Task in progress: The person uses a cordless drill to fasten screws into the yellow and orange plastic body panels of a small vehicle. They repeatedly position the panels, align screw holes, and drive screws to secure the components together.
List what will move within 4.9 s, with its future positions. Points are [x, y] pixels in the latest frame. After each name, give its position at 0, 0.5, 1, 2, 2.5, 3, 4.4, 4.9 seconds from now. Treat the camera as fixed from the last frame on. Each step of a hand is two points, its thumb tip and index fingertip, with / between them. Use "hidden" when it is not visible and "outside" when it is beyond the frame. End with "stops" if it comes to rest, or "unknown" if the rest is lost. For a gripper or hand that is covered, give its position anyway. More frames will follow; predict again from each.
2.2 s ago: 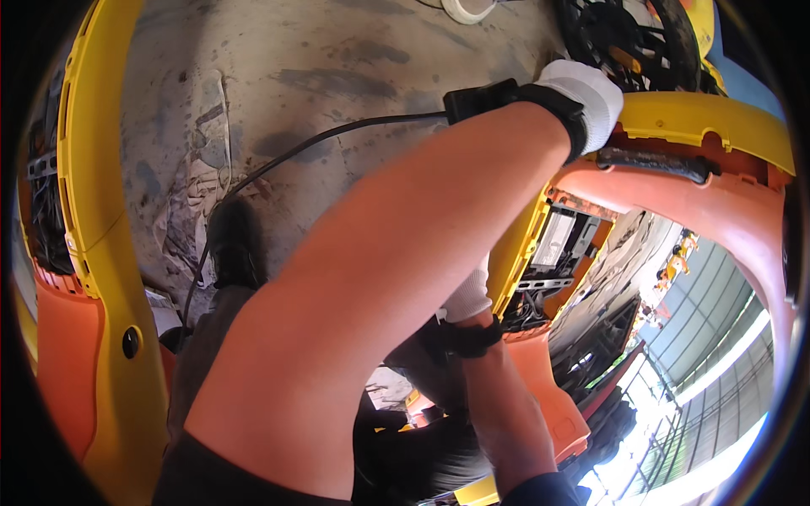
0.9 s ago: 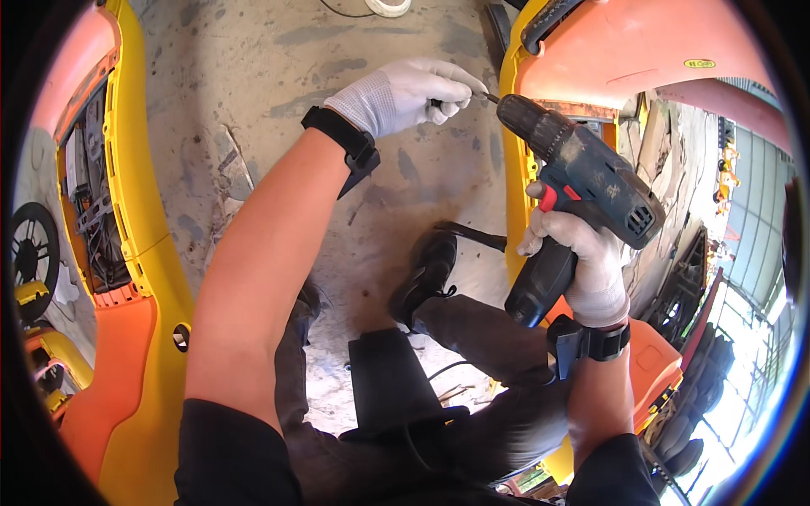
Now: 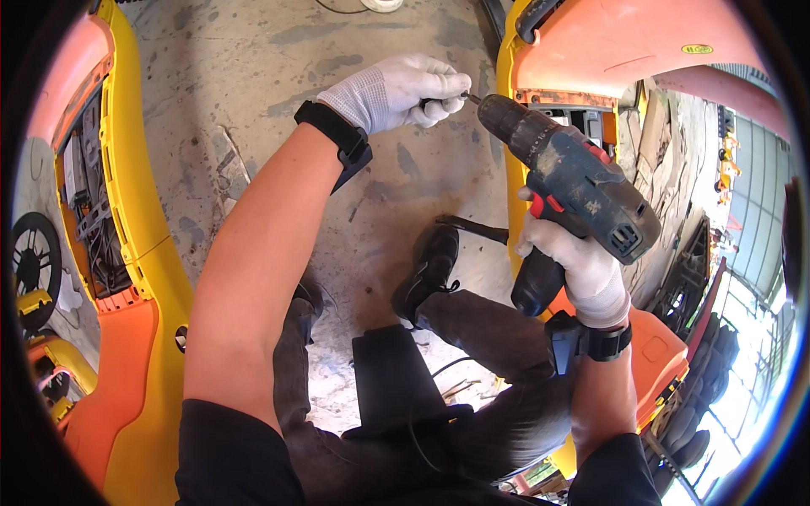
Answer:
blue cordless drill: [572, 180] [565, 187] [494, 224] [460, 190] [484, 176] [497, 177] [380, 63] [365, 119]
small dark screw: [463, 95] [470, 93] hidden hidden [578, 85] hidden hidden hidden
left hand: [469, 85]/[458, 104] [473, 76]/[469, 98] [459, 71]/[468, 84] [513, 66]/[514, 94] [507, 37]/[496, 40] [546, 50]/[504, 38] [479, 1]/outside [503, 32]/[484, 13]
right hand: [538, 233]/[534, 190] [522, 242]/[527, 197] [495, 266]/[502, 216] [473, 239]/[494, 191] [476, 216]/[508, 169] [479, 214]/[515, 174] [424, 91]/[404, 81] [370, 138]/[387, 134]

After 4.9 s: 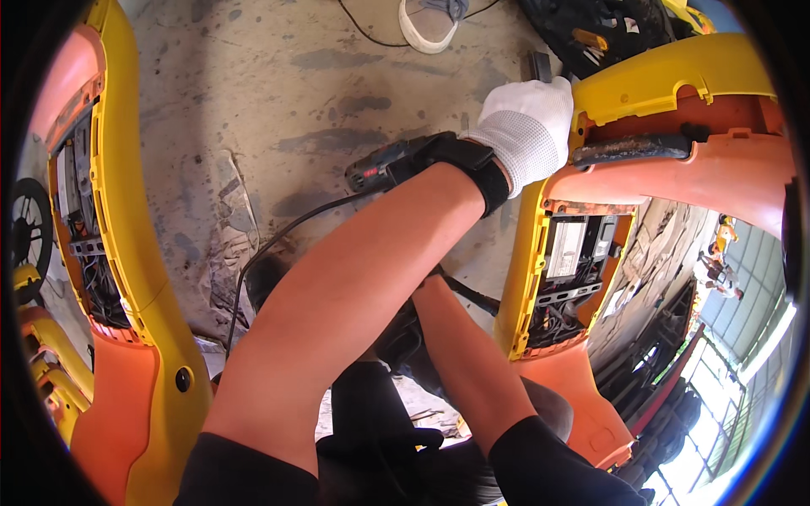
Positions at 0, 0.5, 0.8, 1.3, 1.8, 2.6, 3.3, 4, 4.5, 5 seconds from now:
blue cordless drill: [383, 167] [378, 142] [380, 140] [402, 162] [382, 82] [405, 78] [475, 50] [533, 32] [537, 26] [545, 32]
curved yellow body panel: [683, 71] [688, 83] [688, 83] [688, 83] [688, 83] [749, 83] [597, 64] [584, 50] [604, 56] [630, 60]
small dark screw: hidden [498, 125] [537, 155] [564, 205] [529, 161] [518, 162] hidden hidden hidden hidden
left hand: [556, 134]/[542, 103] [319, 190]/[306, 185] [368, 190]/[368, 182] [384, 217]/[354, 172] [376, 147]/[335, 100] [370, 120]/[355, 92] [433, 75]/[425, 54] [489, 71]/[492, 33] [495, 65]/[491, 39] [501, 69]/[500, 41]
right hand: [385, 191]/[403, 187] [348, 174]/[391, 171] [349, 201]/[387, 172] [493, 201]/[456, 156] [420, 130]/[406, 107] [623, 126]/[619, 88] [633, 86]/[600, 34] [623, 68]/[591, 16] [644, 73]/[611, 31] [669, 72]/[633, 23]

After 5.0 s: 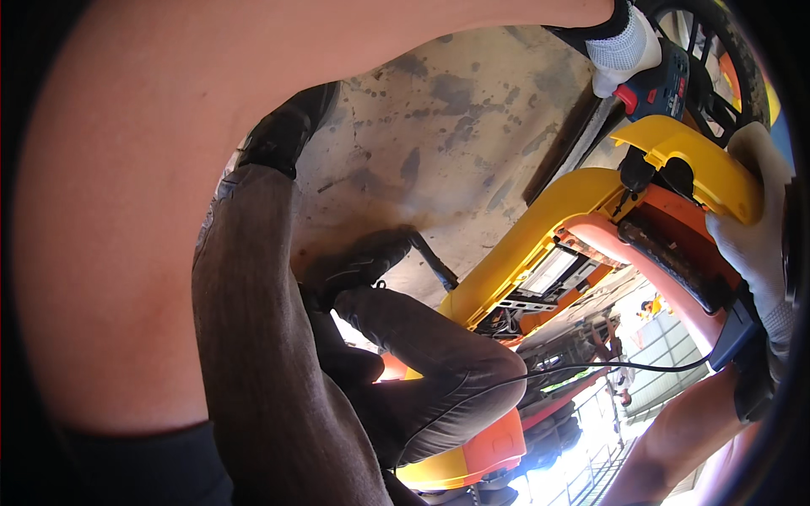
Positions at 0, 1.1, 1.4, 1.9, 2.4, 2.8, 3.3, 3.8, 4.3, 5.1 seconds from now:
blue cordless drill: [658, 86] [662, 94] [665, 91] [673, 95] [680, 101] [681, 98] [684, 100] [683, 96] [684, 97] [663, 101]
curved yellow body panel: [706, 167] [702, 186] [704, 184] [707, 186] [703, 188] [704, 183] [703, 183] [710, 183] [708, 176] [701, 189]
left hand: [594, 83]/[606, 56] [598, 88]/[613, 59] [602, 84]/[614, 56] [607, 85]/[620, 64] [612, 116]/[627, 71] [616, 109]/[632, 75] [621, 106]/[636, 79] [620, 107]/[633, 78] [623, 109]/[633, 79] [597, 99]/[603, 65]
right hand: [729, 206]/[735, 152] [722, 218]/[730, 168] [721, 228]/[736, 172] [723, 227]/[736, 173] [717, 227]/[735, 173] [719, 223]/[737, 175] [713, 220]/[733, 175] [721, 215]/[734, 170] [725, 222]/[736, 129] [714, 229]/[733, 182]

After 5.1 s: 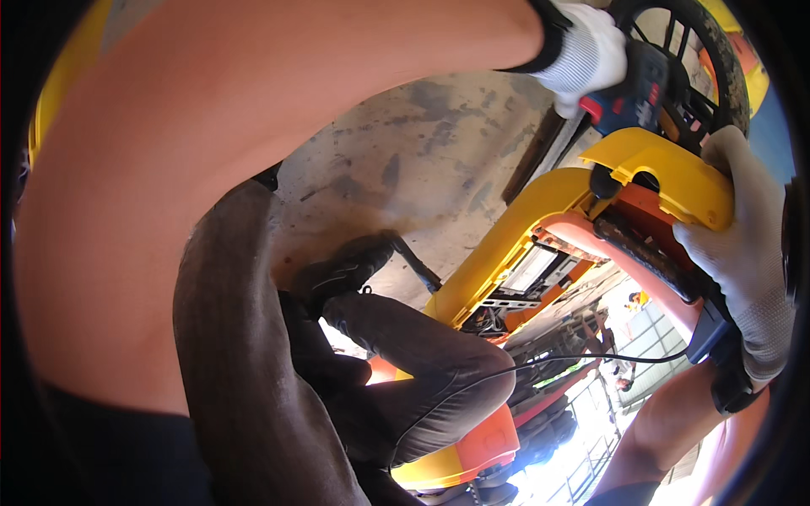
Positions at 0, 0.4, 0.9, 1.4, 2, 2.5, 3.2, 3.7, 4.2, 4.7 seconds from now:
blue cordless drill: [633, 91] [533, 2] [540, 67] [607, 184] [480, 486] [538, 496] outside outside outside outside
left hand: [565, 94]/[570, 60] [479, 16]/[448, 3] [544, 182]/[486, 157] [530, 382]/[474, 251] outside/[437, 451] unknown
right hand: [691, 215]/[707, 168] [694, 238]/[714, 179] [447, 239]/[466, 162] [496, 271]/[559, 224] [425, 481]/[405, 440] [474, 499]/[469, 453] [359, 504]/[357, 479] outside outside outside

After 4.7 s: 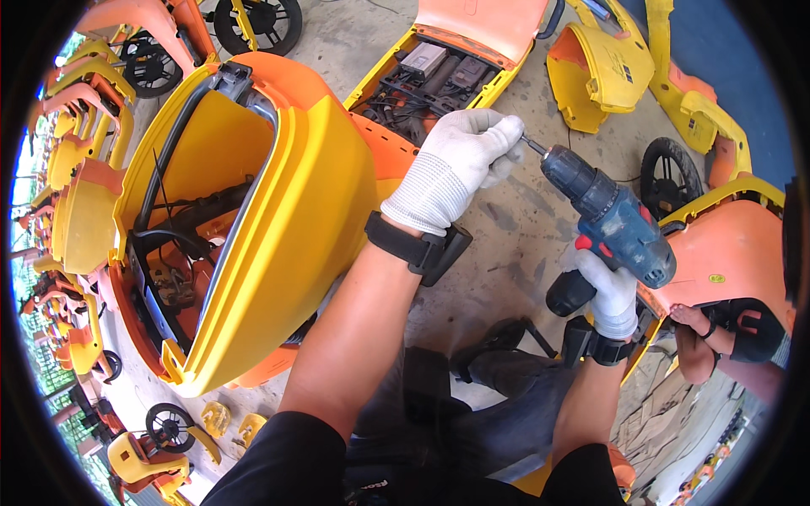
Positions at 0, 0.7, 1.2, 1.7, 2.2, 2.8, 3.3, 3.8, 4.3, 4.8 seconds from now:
blue cordless drill: [616, 225] [611, 225] [617, 212] [543, 165] [513, 159] [474, 130] [472, 112] [464, 162] [587, 78] [630, 157]
small dark screw: [523, 135] [528, 131] [541, 120] [450, 146] [430, 157] hidden hidden hidden hidden hidden
left hand: [520, 120]/[520, 142] [521, 116]/[530, 131] [505, 106]/[527, 144] [618, 265]/[610, 261] [617, 223]/[610, 237] [624, 220]/[618, 237] [630, 218]/[620, 221] [612, 217]/[616, 228] [536, 135]/[555, 124] [548, 126]/[554, 129]
right hand: [581, 257]/[593, 221] [570, 252]/[577, 226] [586, 241]/[582, 216] [527, 202]/[525, 179] [499, 195]/[496, 172] [484, 158]/[482, 139] [490, 142]/[484, 128] [480, 128]/[458, 120] [575, 112]/[566, 101] [602, 183]/[598, 177]

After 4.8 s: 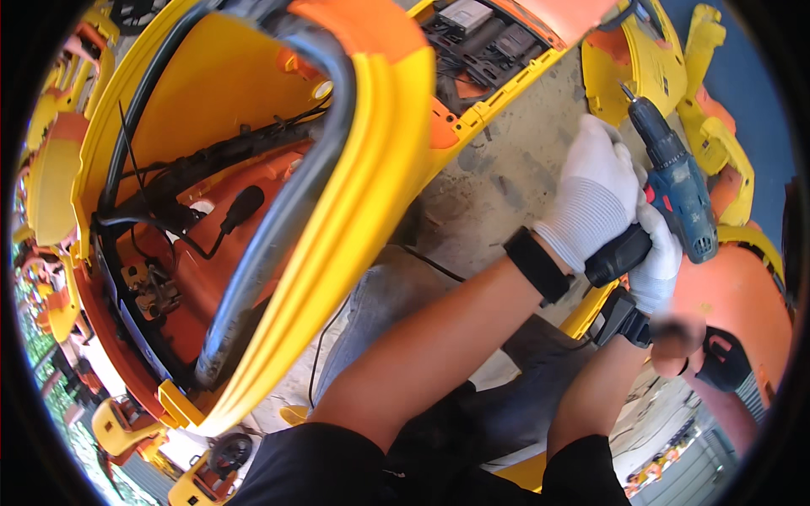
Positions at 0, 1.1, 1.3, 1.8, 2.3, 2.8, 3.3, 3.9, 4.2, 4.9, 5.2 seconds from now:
blue cordless drill: [677, 192] [663, 215] [663, 219] [657, 226] [660, 219] [662, 217] [598, 154] [569, 125] [560, 119] [525, 76] [520, 67]
small dark screw: hidden [580, 116] [578, 119] [578, 128] [580, 120] [570, 113] [504, 115] [482, 110] [473, 109] hidden hidden
left hand: [619, 142]/[619, 144] [572, 107]/[574, 118] [572, 105]/[573, 125] [576, 109]/[573, 136] [574, 92]/[579, 128] [549, 97]/[556, 129] [590, 240]/[600, 242] [603, 215]/[612, 217] [602, 215]/[614, 210] [611, 250]/[617, 246] [608, 232]/[613, 229]
right hand: [647, 208]/[641, 198] [630, 250]/[629, 220] [626, 252]/[628, 221] [618, 255]/[635, 217] [624, 249]/[623, 218] [632, 244]/[624, 216] [579, 190]/[575, 179] [567, 183]/[558, 174] [558, 177]/[547, 164] [546, 110]/[543, 93] [547, 106]/[550, 91]

